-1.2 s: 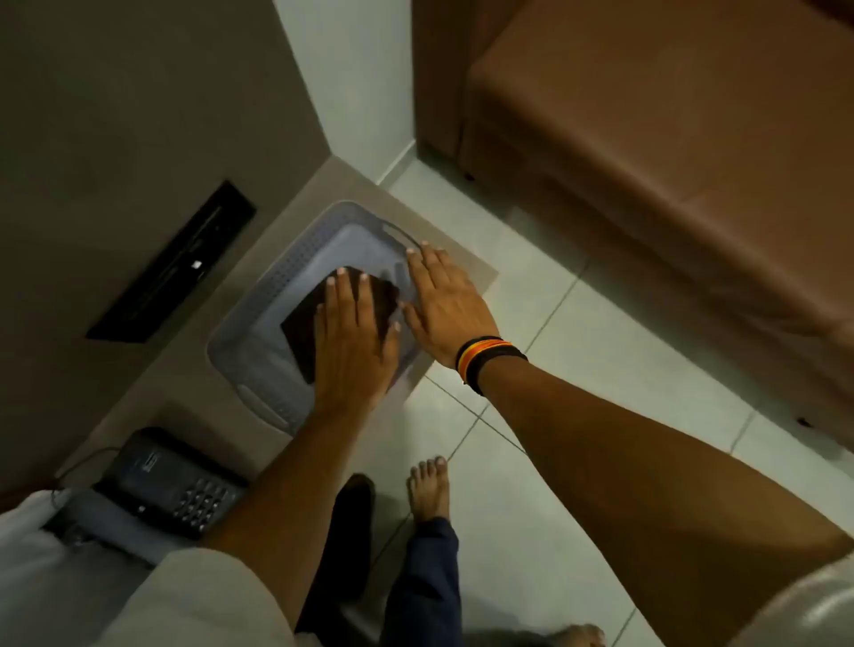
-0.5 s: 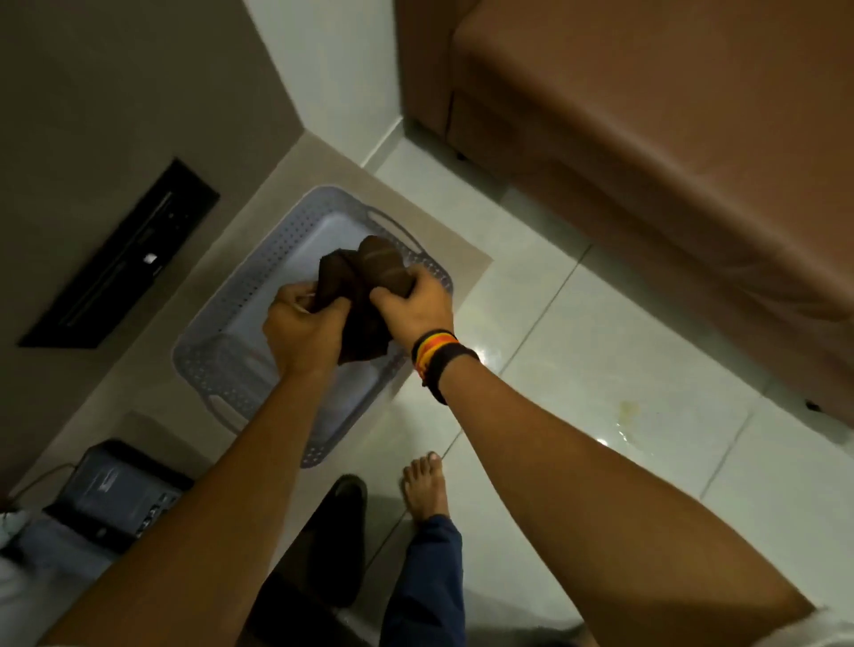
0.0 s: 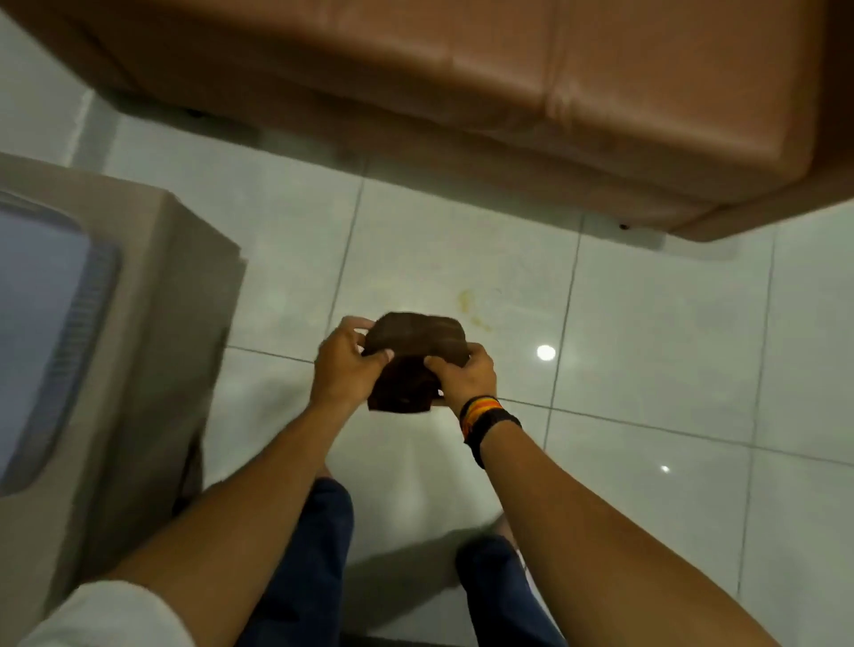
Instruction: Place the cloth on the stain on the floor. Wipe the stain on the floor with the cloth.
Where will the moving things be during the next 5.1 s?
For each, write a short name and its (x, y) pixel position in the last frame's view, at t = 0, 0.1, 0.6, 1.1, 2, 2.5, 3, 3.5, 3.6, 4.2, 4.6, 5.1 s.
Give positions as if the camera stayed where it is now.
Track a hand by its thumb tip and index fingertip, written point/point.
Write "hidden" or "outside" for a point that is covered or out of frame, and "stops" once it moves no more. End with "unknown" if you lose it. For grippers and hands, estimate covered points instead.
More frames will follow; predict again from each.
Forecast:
dark brown cloth: (414, 358) (460, 382) (493, 365) (504, 356) (512, 323) (518, 321) (529, 296) (522, 305) (528, 288) (477, 345) (456, 290) (444, 293)
left hand: (392, 354)/(379, 332) (441, 371)/(428, 350) (445, 367)/(409, 311) (442, 371)/(399, 311) stops
right hand: (423, 360)/(444, 351) (469, 380)/(486, 372) (493, 359)/(528, 359) (484, 350)/(503, 330) (493, 322)/(501, 299) (502, 319)/(508, 298) (514, 293)/(522, 273) (503, 305)/(509, 283) (513, 280)/(528, 262) (452, 341)/(470, 323) (432, 293)/(437, 269) (421, 294)/(426, 270)

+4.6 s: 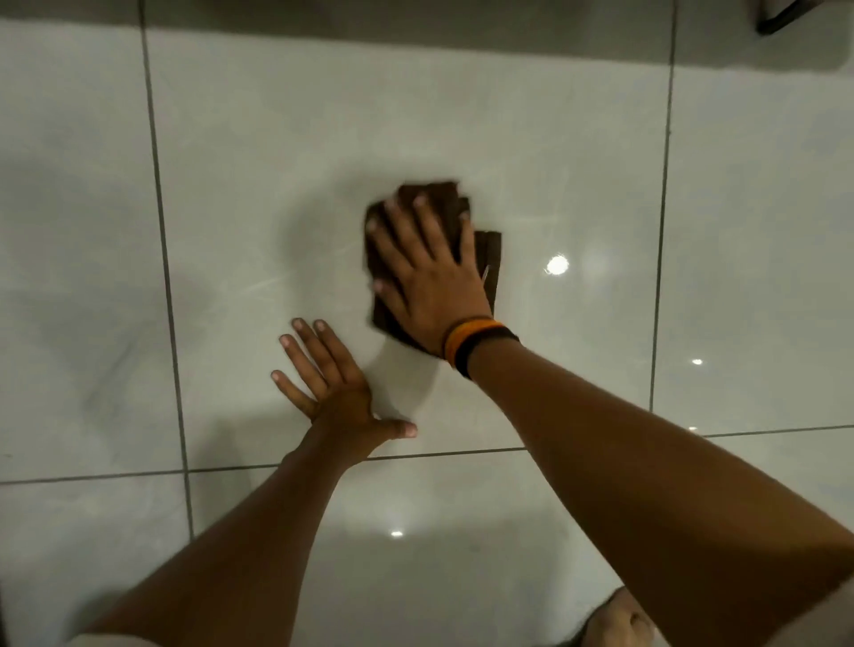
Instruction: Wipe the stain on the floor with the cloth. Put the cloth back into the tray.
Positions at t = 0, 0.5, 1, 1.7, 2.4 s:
dark brown cloth: (430, 264) (406, 272) (374, 370) (432, 403) hidden
left hand: (431, 428)/(314, 328) (430, 432)/(316, 329) (345, 495)/(249, 364) (416, 414)/(380, 388) unknown
right hand: (381, 277)/(382, 219) (359, 283)/(359, 227) (329, 400)/(314, 347) (438, 404)/(469, 391) unknown

